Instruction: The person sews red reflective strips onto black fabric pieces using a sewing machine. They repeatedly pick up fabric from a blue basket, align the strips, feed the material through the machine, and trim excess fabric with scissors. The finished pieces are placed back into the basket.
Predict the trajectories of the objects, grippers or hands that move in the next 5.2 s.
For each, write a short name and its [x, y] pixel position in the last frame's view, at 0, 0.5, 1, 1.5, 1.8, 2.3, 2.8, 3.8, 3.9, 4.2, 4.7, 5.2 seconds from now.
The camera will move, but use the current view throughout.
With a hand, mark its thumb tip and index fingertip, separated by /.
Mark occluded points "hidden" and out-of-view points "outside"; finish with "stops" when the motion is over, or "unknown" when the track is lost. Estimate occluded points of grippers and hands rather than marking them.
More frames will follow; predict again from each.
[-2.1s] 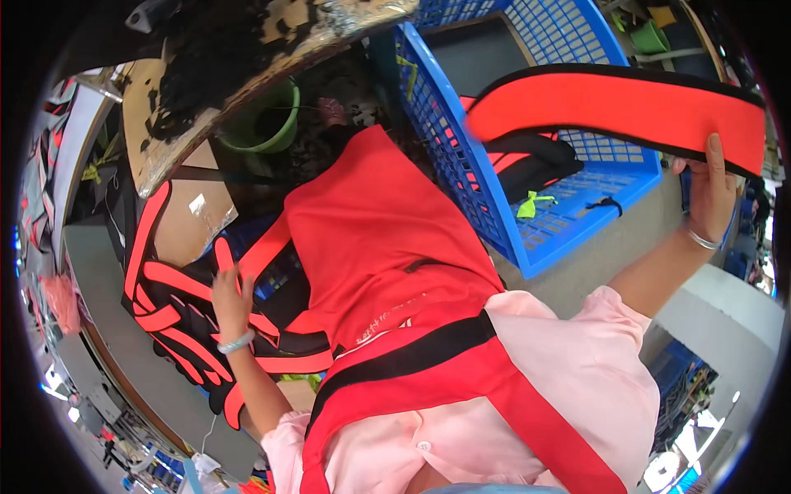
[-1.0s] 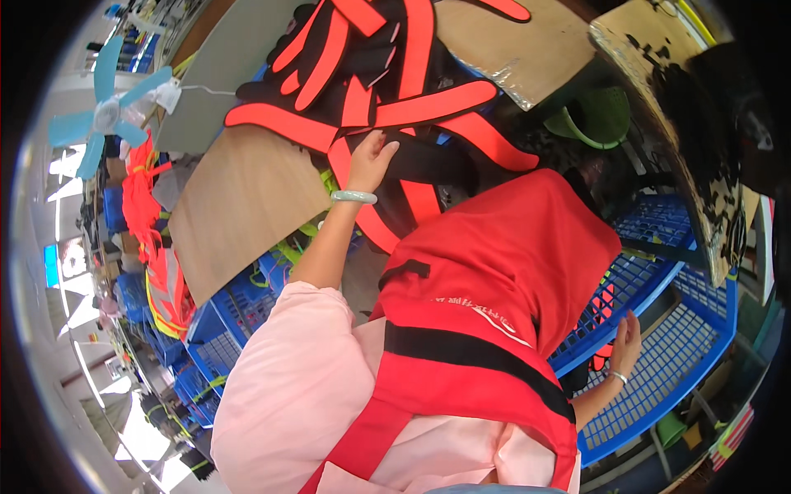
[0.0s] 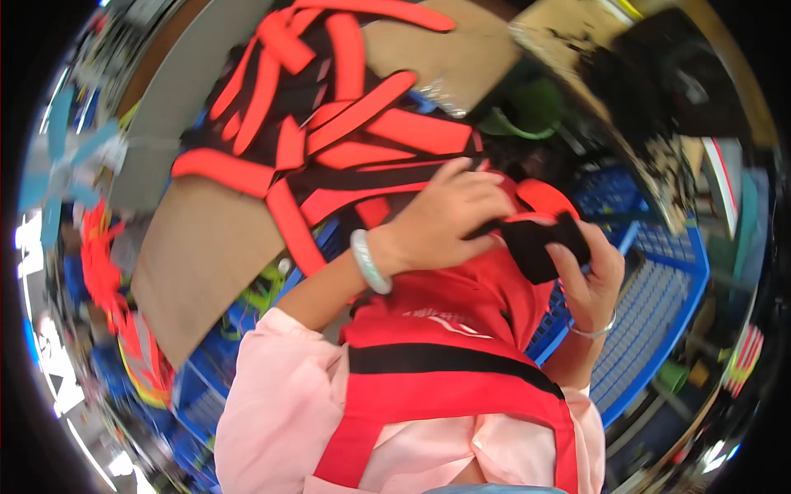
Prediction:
red and black fabric strap: [541, 241] [674, 230] [677, 190] [672, 170] [671, 170] [672, 165] [676, 158] [664, 222] [659, 228] [622, 216] [619, 319] [567, 312]
red and black fabric strap: [377, 185] [541, 213] [581, 178] [582, 164] [584, 162] [569, 160] [547, 162] [544, 206] [544, 213] [528, 247] [494, 261] [455, 228]
left hand: [490, 239]/[508, 209] [649, 183]/[646, 177] [673, 121]/[666, 118] [669, 101]/[660, 99] [666, 98]/[658, 100] [670, 90]/[660, 90] [663, 79]/[656, 83] [616, 167]/[608, 160] [613, 178]/[607, 170] [591, 220]/[591, 201] [557, 243]/[577, 218] [563, 243]/[576, 238]
right hand: [550, 245]/[559, 223] [679, 202]/[674, 187] [678, 157]/[675, 143] [672, 134]/[669, 124] [672, 133]/[669, 122] [674, 123]/[670, 114] [680, 117]/[674, 116] [670, 186]/[666, 174] [667, 194]/[663, 182] [607, 236]/[624, 197] [598, 279]/[599, 274] [571, 256]/[558, 252]

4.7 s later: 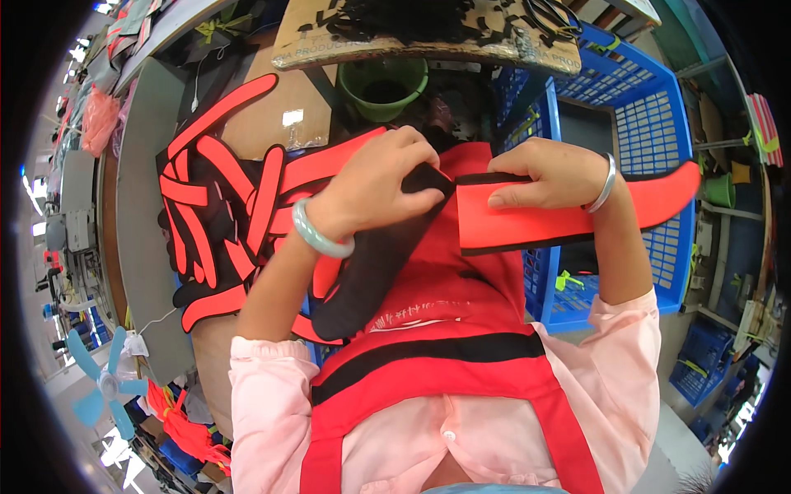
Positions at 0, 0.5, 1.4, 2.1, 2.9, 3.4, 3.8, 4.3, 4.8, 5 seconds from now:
red and black fabric strap: [562, 216] [514, 242] [552, 211] [516, 66] [484, 7] [488, 3] outside [609, 219] hidden hidden
red and black fabric strap: [340, 163] [345, 169] [342, 177] [361, 62] [350, 2] [352, 2] outside [354, 62] [368, 85] [370, 93]
red and black fabric strap: [377, 259] [328, 257] [367, 263] [394, 169] [392, 140] [393, 152] [391, 140] [399, 157] [402, 175] [398, 189]
left hand: [432, 196]/[434, 159] [446, 188]/[455, 173] [426, 199]/[424, 186] [402, 16]/[392, 28] outside outside outside [410, 28]/[410, 21] [416, 43]/[419, 43] [409, 44]/[413, 45]
right hand: [497, 198]/[506, 188] [473, 189]/[464, 194] [474, 179]/[470, 168] [495, 18]/[494, 23] outside outside outside [597, 182]/[603, 188] [547, 19]/[557, 16] [559, 35]/[571, 28]

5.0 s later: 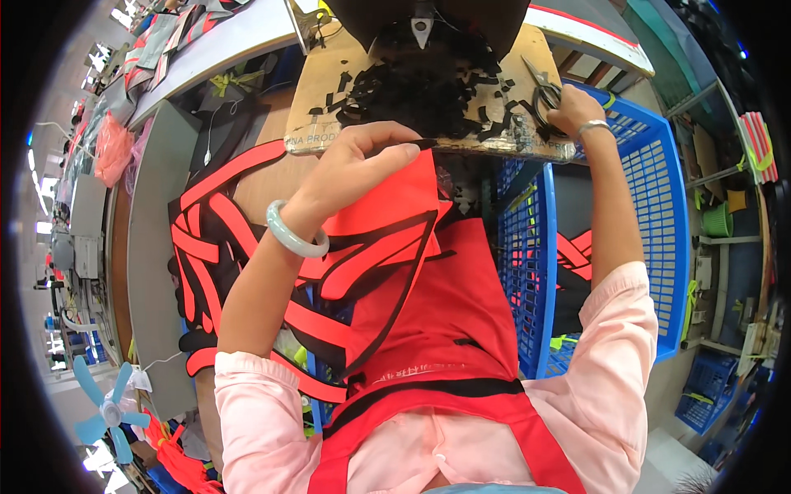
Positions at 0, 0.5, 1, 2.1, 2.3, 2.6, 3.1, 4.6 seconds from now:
black-handled scissors: [544, 91] [456, 231] [460, 215] [532, 92] [538, 110] stops
red and black fabric strap: [377, 200] [378, 227] [372, 212] [368, 121] [370, 190] [382, 261] [418, 300] [345, 306]
red and black fabric strap: [402, 290] [400, 320] [400, 304] [421, 257] [436, 282] [416, 292] [487, 298] [450, 240]
left hand: [413, 154]/[416, 148] [417, 168]/[423, 168] [407, 154]/[414, 148] [405, 73]/[400, 70] [421, 123]/[414, 118] [437, 169]/[429, 159] [465, 194]/[464, 163] [421, 242]/[421, 235]
right hand: [554, 110]/[565, 99] [444, 273]/[458, 218] [444, 242]/[458, 230] [534, 106]/[550, 100] [471, 188]/[467, 195] [448, 235]/[442, 214] [500, 210]/[488, 220] [452, 245]/[441, 217]

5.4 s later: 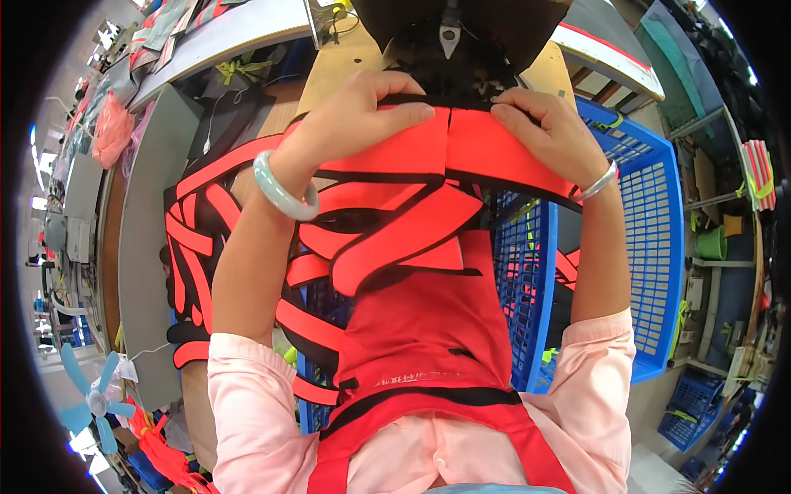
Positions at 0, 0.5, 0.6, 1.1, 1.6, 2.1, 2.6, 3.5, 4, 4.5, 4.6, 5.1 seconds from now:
red and black fabric strap: [377, 151] [377, 113] [378, 107] [359, 101] [388, 300] [445, 338] [609, 275] [541, 182] [501, 93] [503, 77] hidden hidden
red and black fabric strap: [513, 154] [510, 106] [509, 100] [539, 94] [468, 299] [515, 317] [578, 357] [558, 280] [506, 127] [508, 101] [538, 131] [592, 315]
red and black fabric strap: [402, 237] [381, 189] [381, 185] [380, 177] [332, 215] [329, 250] [371, 229] [392, 212] [377, 104] [377, 72] [358, 84] [380, 161]
red and black fabric strap: hidden hidden hidden hidden hidden hidden hidden hidden hidden [404, 251] [408, 250] [446, 289]
red and black fabric strap: [426, 257] [386, 242] [385, 241] [372, 243] [379, 280] [386, 316] [349, 287] [363, 299] [366, 214] [368, 191] [365, 191] [397, 221]
left hand: [427, 113]/[418, 103] [422, 76]/[415, 77] [418, 73]/[411, 74] [401, 69]/[396, 67] [406, 225]/[411, 215] [442, 255]/[460, 237] [474, 290]/[470, 285] [438, 158]/[431, 164] [414, 65]/[413, 73] [405, 42]/[412, 49] [390, 49]/[398, 53] [414, 105]/[419, 101]
right hand: [500, 111]/[500, 112] [492, 77]/[493, 84] [492, 73]/[491, 80] [520, 67]/[516, 73] [455, 237]/[439, 245] [471, 281]/[441, 274] [579, 315]/[566, 279] [532, 165]/[542, 169] [485, 72]/[497, 90] [501, 53]/[512, 61] [533, 82]/[546, 96] [611, 228]/[613, 225]

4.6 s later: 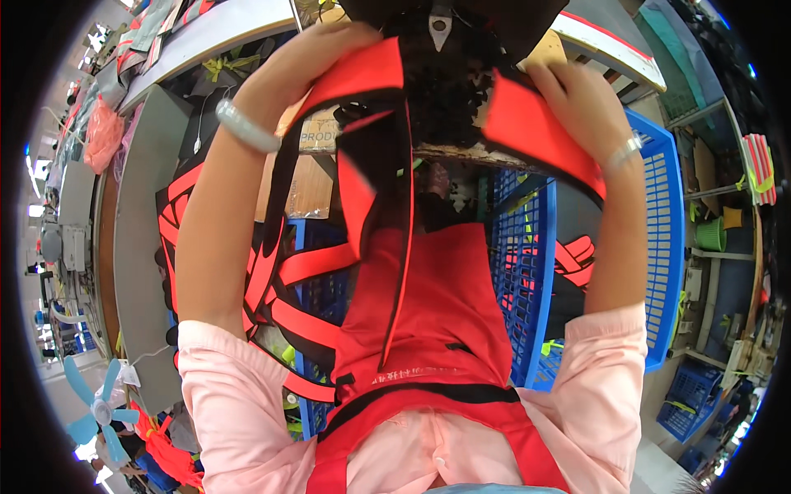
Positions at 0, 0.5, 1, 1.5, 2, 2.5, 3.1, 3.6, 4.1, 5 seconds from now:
black-handled scissors: [560, 126] [560, 126] [561, 113] [482, 185] [473, 170] [466, 172] [461, 174] [499, 152] [552, 115] [558, 119]
red and black fabric strap: [544, 133] [574, 324] stops
red and black fabric strap: [346, 77] [370, 161] [380, 162] [397, 185] [382, 142] [381, 148] [373, 136] [372, 120] [378, 97] [351, 276]
red and black fabric strap: [402, 253] [442, 296] [446, 292] [457, 314] [437, 283] [442, 301] [435, 282] [429, 261] [410, 250] [388, 293]
red and black fabric strap: [356, 191] [389, 225] [412, 224] [414, 240] [396, 216] [392, 215] [400, 230] [390, 194] [375, 164] hidden
left hand: [380, 39]/[389, 42] [406, 100]/[412, 95] [418, 101]/[422, 99] [442, 119]/[447, 121] [421, 85]/[418, 79] [423, 96]/[426, 98] [416, 90]/[414, 90] [409, 74]/[409, 71] [414, 48]/[413, 46] [358, 180]/[360, 148]
right hand: [536, 74]/[549, 88] [614, 225]/[616, 222] [563, 142]/[577, 129] [464, 227]/[492, 177] [466, 201]/[481, 178] [439, 211]/[471, 166] [444, 197]/[468, 174] [493, 167]/[506, 160] [548, 129]/[570, 128] [421, 240]/[407, 247]

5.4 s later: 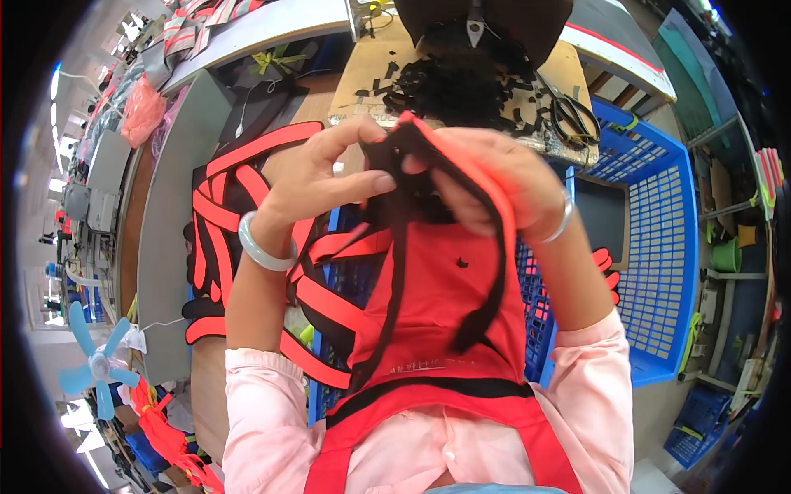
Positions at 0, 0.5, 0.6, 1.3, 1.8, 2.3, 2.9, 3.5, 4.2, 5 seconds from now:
red and black fabric strap: [389, 266] [400, 237] [409, 237] [423, 97] [426, 75] [426, 60] [391, 176] [377, 250] [433, 313] [385, 257]
red and black fabric strap: [494, 216] [521, 188] [528, 201] [545, 129] [531, 103] [536, 83] [606, 217] [577, 322] [512, 303] [523, 304]
red and black fabric strap: hidden [325, 217] [327, 229] [385, 157] [392, 122] [395, 103] hidden hidden hidden hidden
left hand: [381, 184]/[388, 146] [408, 155]/[439, 125] [406, 197]/[426, 172] [449, 106]/[427, 85] [447, 76]/[432, 64] [435, 50]/[423, 44] [383, 169]/[402, 151] [389, 312]/[422, 310] [463, 299]/[476, 266] [474, 232]/[466, 222]
right hand: [448, 131]/[410, 157] [498, 146]/[495, 139] [508, 160]/[501, 151] [526, 91]/[524, 92] [511, 67]/[512, 71] [517, 48]/[519, 51] [606, 158]/[594, 181] [583, 279]/[581, 289] [500, 259]/[508, 260] [514, 250]/[521, 226]

